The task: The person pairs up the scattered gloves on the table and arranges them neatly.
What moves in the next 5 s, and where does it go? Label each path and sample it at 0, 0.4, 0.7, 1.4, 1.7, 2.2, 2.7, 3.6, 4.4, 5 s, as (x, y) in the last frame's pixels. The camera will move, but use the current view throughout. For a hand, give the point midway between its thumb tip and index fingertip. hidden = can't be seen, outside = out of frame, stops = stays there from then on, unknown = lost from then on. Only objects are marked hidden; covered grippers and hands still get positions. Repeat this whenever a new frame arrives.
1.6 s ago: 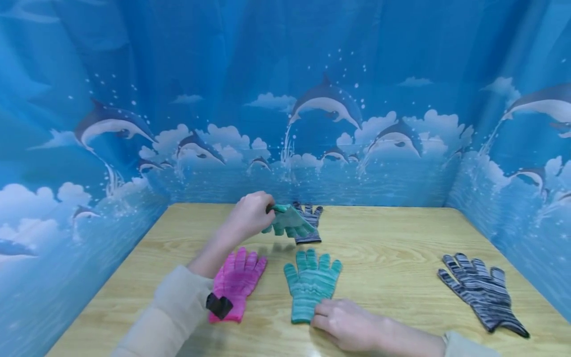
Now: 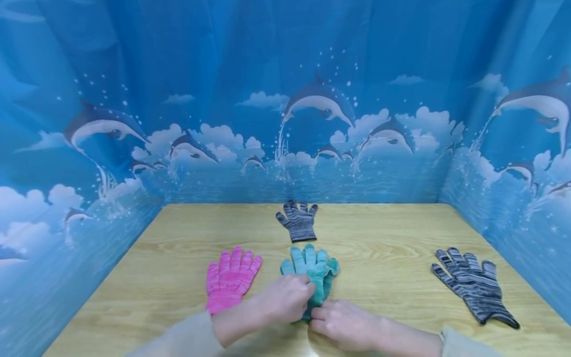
left hand: (304, 299) (303, 302) (304, 310) (301, 320) (301, 319) (299, 322) (297, 325) (276, 263) (289, 270) (282, 267)
right hand: (314, 331) (320, 328) (316, 323) (317, 320) (317, 320) (319, 322) (319, 322) (306, 320) stops

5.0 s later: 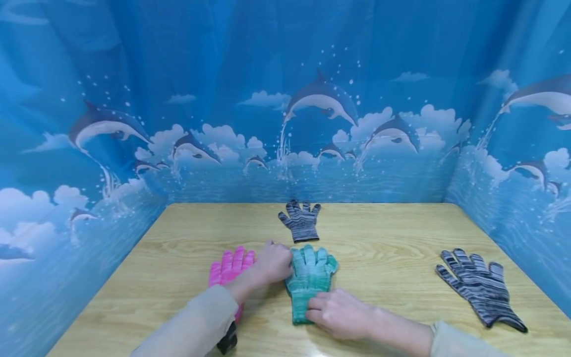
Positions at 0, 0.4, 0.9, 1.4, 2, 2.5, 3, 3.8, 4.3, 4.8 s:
left hand: (284, 267) (275, 267) (281, 268) (278, 273) (281, 275) (307, 318) (314, 325) stops
right hand: (308, 321) (309, 321) (310, 321) (310, 322) (310, 326) (319, 321) (333, 262) (329, 256) stops

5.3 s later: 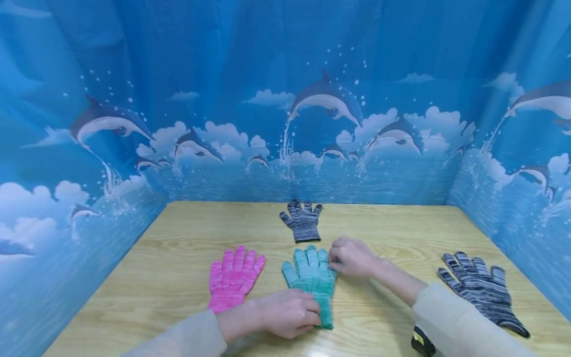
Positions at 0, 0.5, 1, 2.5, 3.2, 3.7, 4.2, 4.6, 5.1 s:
right hand: (330, 265) (329, 268) (320, 253) (322, 251) (313, 250) (310, 248) (309, 249) (304, 251) (306, 253)

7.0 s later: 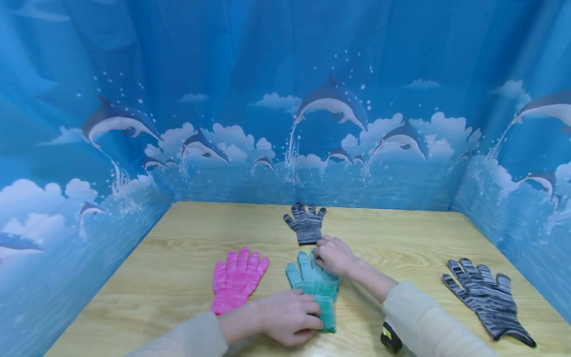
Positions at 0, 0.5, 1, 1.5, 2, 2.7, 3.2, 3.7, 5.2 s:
right hand: (315, 262) (303, 253) (299, 256) (293, 258) (291, 262) (298, 253) (300, 251) (294, 253) (295, 262)

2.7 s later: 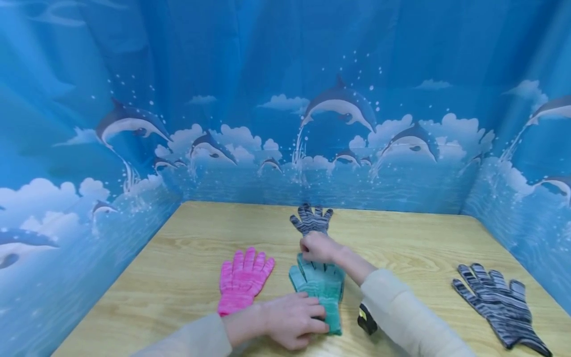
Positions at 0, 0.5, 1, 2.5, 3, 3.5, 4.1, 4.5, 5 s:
left hand: (319, 337) (319, 337) (319, 337) (321, 341) (320, 341) (320, 341) (322, 333) (300, 273) (301, 271)
right hand: (304, 255) (306, 253) (300, 254) (301, 263) (298, 254) (303, 260) (301, 266) (318, 282) (322, 301)

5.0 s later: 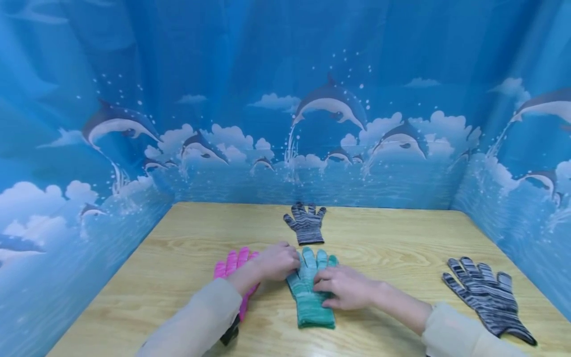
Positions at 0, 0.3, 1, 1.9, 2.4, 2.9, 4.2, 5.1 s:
left hand: (295, 270) (298, 270) (293, 272) (288, 287) (292, 286) (326, 293) (332, 297) (329, 312)
right hand: (316, 299) (316, 299) (317, 299) (310, 312) (312, 307) (338, 262) (332, 264) (331, 272)

